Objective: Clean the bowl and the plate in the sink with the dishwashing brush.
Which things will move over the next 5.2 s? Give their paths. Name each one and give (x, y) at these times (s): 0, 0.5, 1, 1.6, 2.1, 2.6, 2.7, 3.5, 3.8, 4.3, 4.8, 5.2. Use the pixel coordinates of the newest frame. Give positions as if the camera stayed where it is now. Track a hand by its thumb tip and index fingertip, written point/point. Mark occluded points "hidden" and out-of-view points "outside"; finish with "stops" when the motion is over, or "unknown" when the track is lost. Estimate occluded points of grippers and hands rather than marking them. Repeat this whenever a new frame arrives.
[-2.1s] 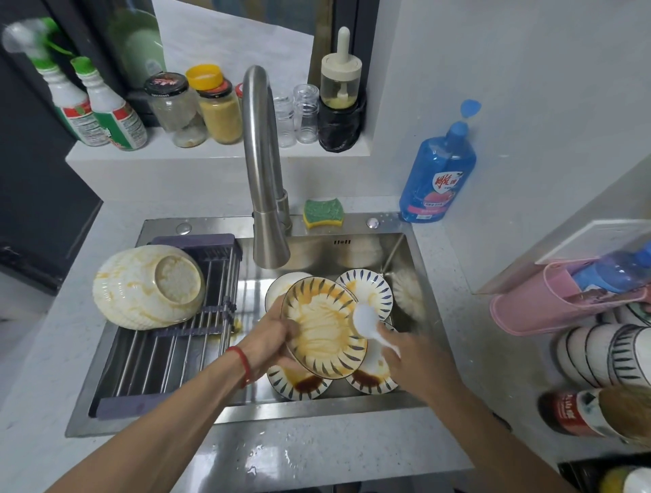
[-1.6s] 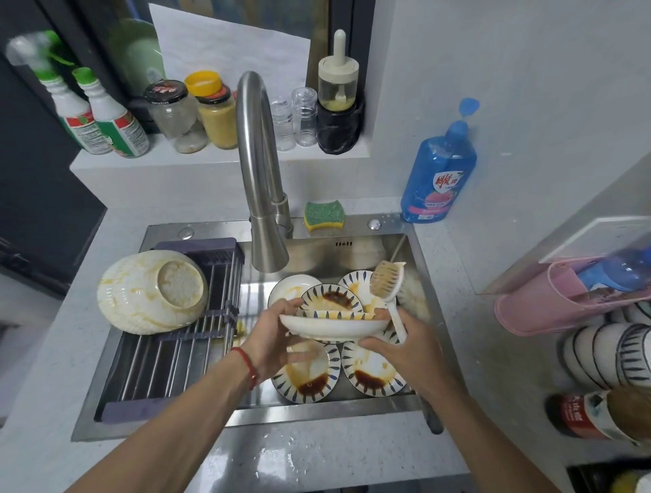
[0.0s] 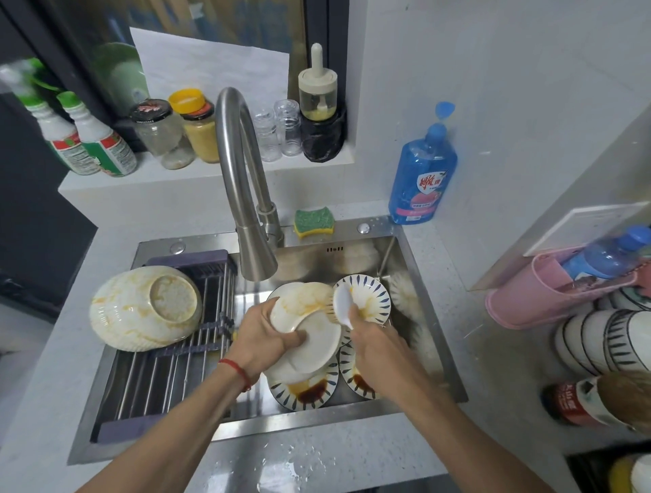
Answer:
white dishwashing brush: (346, 310) (347, 326) (337, 333) (331, 330) (326, 337) (343, 320) (335, 312) (326, 318) (324, 333) (327, 321) (351, 342) (385, 324)
blue-striped shallow bowl: (304, 332) (293, 336) (287, 329) (290, 327) (290, 327) (304, 333) (309, 336) (307, 333) (302, 329) (303, 339) (302, 336) (331, 323)
left hand: (307, 340)/(301, 310) (293, 343)/(281, 311) (281, 327)/(273, 307) (288, 324)/(280, 320) (293, 325)/(283, 323) (308, 338)/(288, 313) (316, 345)/(299, 314) (315, 339)/(302, 304) (306, 338)/(295, 304) (310, 348)/(303, 311) (303, 343)/(293, 306) (337, 328)/(320, 295)
right hand: (362, 335)/(355, 296) (361, 344)/(353, 322) (361, 360)/(350, 317) (353, 362)/(343, 313) (352, 362)/(341, 315) (366, 344)/(355, 306) (356, 342)/(344, 302) (357, 347)/(342, 302) (352, 362)/(338, 315) (353, 353)/(341, 307) (363, 356)/(355, 332) (360, 310)/(360, 322)

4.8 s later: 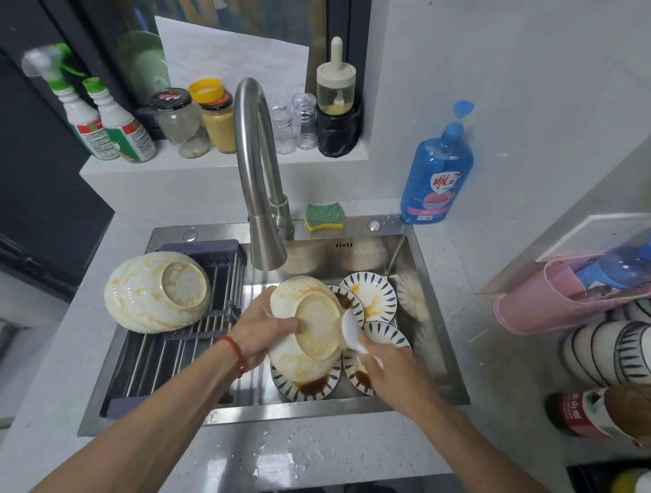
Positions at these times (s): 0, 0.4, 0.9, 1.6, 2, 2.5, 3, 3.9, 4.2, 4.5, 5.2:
white dishwashing brush: (355, 337) (390, 321) (337, 294) (311, 308) (336, 310) (312, 305) (297, 302) (309, 328) (328, 338) (341, 339) (383, 317)
blue-striped shallow bowl: (307, 328) (336, 317) (315, 313) (308, 337) (302, 336) (284, 333) (268, 333) (180, 282) (188, 285) (179, 287) (175, 289)
blue-striped shallow bowl: (349, 304) (349, 304) (349, 304) (349, 304) (349, 304) (349, 304) (349, 304) (349, 304) (349, 304) (349, 304) (330, 318)
left hand: (307, 334)/(300, 298) (342, 321)/(326, 289) (328, 323)/(323, 285) (308, 339)/(312, 299) (298, 352)/(304, 316) (283, 350)/(289, 315) (261, 346)/(268, 314) (179, 279)/(165, 263) (192, 274)/(169, 268) (175, 288)/(146, 272) (316, 330)/(313, 334)
right hand: (366, 352)/(360, 328) (366, 306)/(365, 318) (363, 323)/(354, 276) (347, 341)/(326, 288) (348, 331)/(342, 293) (329, 328)/(322, 289) (313, 325)/(307, 290) (315, 338)/(313, 316) (335, 350)/(331, 333) (350, 351)/(345, 333) (385, 318)/(382, 318)

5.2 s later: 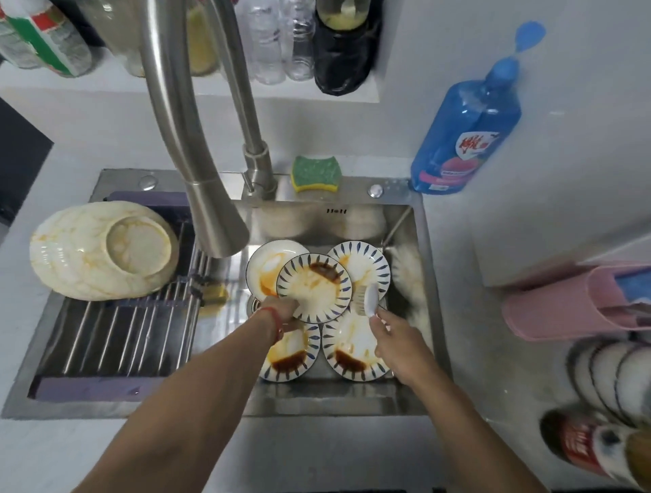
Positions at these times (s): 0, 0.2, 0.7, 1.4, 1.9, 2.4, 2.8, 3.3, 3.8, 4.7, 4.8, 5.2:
white dishwashing brush: (372, 307) (377, 308) (382, 306) (336, 288) (316, 261) (283, 310) (327, 340) (333, 297) (325, 296) (322, 324) (311, 329) (286, 282)
blue-striped shallow bowl: (314, 288) (313, 288) (320, 281) (317, 298) (325, 291) (318, 287) (317, 292) (316, 294) (318, 304) (299, 289) (300, 288) (312, 299)
left hand: (295, 306)/(292, 309) (297, 303)/(292, 308) (305, 328)/(290, 300) (285, 336)/(300, 299) (295, 336)/(315, 305) (279, 320)/(304, 306) (280, 333)/(295, 298) (275, 339)/(303, 301) (278, 347)/(311, 305) (266, 345)/(286, 289) (268, 344)/(284, 286) (272, 360)/(301, 332)
right hand: (374, 311)/(370, 306) (379, 314)/(374, 312) (389, 323)/(387, 303) (347, 316)/(355, 280) (332, 299)/(336, 256) (317, 338)/(294, 294) (356, 369)/(342, 323) (347, 336)/(347, 285) (345, 335)/(342, 281) (344, 362)/(338, 307) (335, 366)/(330, 310) (313, 325)/(307, 266)

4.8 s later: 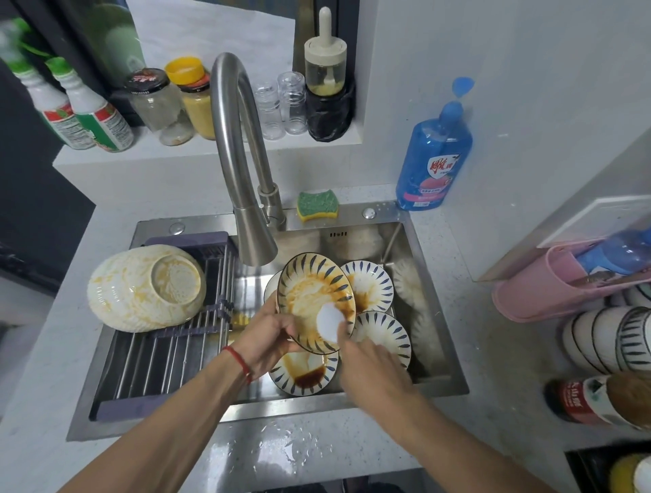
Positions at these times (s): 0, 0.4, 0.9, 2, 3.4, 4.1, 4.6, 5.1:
white dishwashing brush: (332, 325) (307, 285) (327, 339) (338, 315) (393, 308) (361, 280) (366, 282) (356, 300)
blue-striped shallow bowl: (315, 303) (328, 311) (321, 304) (324, 316) (339, 299) (327, 295) (316, 308) (305, 313)
left hand: (298, 339)/(304, 294) (304, 350)/(324, 325) (298, 335)/(305, 324) (301, 347)/(319, 312) (341, 311)/(324, 289) (330, 299)/(318, 280) (322, 317)/(312, 291) (307, 317)/(296, 293)
right hand: (356, 353)/(345, 308) (333, 318)/(322, 272) (365, 358)/(340, 321) (368, 343)/(351, 299) (369, 301)/(372, 302) (371, 306)/(370, 269) (375, 294)/(367, 281) (367, 312)/(360, 314)

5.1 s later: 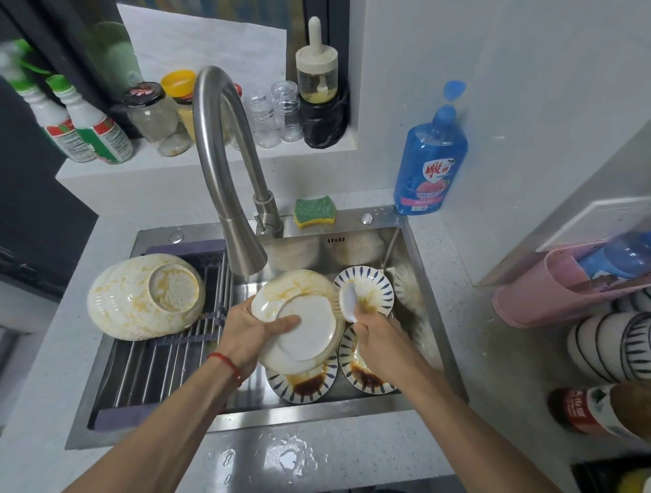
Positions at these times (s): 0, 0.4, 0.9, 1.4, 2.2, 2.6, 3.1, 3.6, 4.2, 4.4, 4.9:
white dishwashing brush: (350, 307) (349, 311) (325, 326) (313, 330) (342, 301) (335, 319) (330, 322) (332, 331) (327, 338) (365, 301) (375, 318)
blue-striped shallow bowl: (298, 321) (291, 313) (286, 305) (285, 304) (319, 319) (312, 319) (308, 318) (304, 322) (301, 315) (316, 326) (325, 318)
left hand: (300, 325)/(290, 300) (288, 311)/(277, 293) (287, 300)/(281, 302) (287, 300)/(289, 305) (322, 330)/(305, 297) (314, 334)/(300, 292) (311, 330)/(296, 290) (304, 335)/(292, 297) (295, 327)/(285, 293) (315, 333)/(311, 297) (325, 336)/(311, 302)
right hand: (360, 320)/(354, 321) (360, 329)/(357, 332) (346, 351)/(342, 313) (345, 360)/(334, 314) (356, 323)/(352, 291) (356, 343)/(347, 303) (353, 346)/(344, 305) (353, 355)/(343, 315) (347, 360)/(338, 320) (357, 314)/(357, 300) (359, 301)/(351, 315)

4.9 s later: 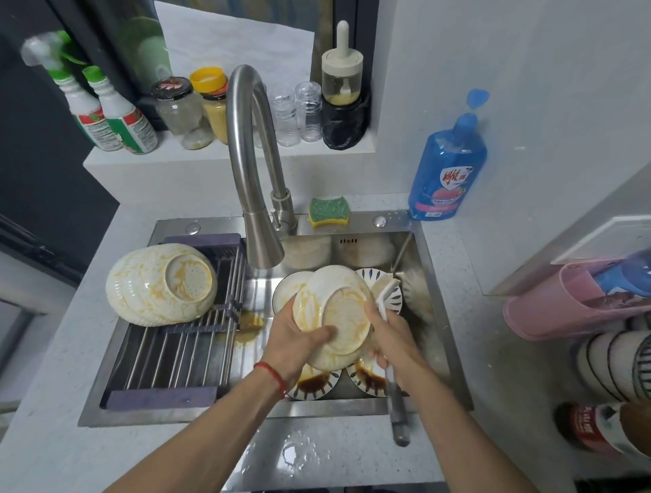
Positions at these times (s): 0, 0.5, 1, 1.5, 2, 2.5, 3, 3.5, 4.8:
white dishwashing brush: (384, 320) (315, 302) (295, 306) (277, 300) (252, 301) (304, 322) (362, 311) (378, 312) (291, 311)
blue-striped shallow bowl: (334, 317) (308, 328) (288, 339) (251, 336) (210, 321) (209, 278) (194, 279) stops
blue-striped sauce-stained plate: (312, 381) (312, 381) (312, 381) (312, 381) (312, 381) (312, 381) (312, 381) (310, 362) (315, 331)
left hand: (335, 334)/(323, 300) (310, 336)/(315, 302) (283, 346)/(289, 312) (233, 355)/(241, 314) (187, 337)/(190, 302) (206, 269)/(188, 258) (207, 290)/(206, 263) (282, 352)/(279, 354) (280, 364)/(306, 332)
right hand: (370, 302)/(361, 315) (340, 333)/(332, 288) (326, 337)/(313, 293) (287, 323)/(285, 305) (261, 316)/(260, 302) (307, 343)/(311, 326) (368, 327)/(366, 320) (386, 326)/(379, 318) (312, 337)/(306, 303)

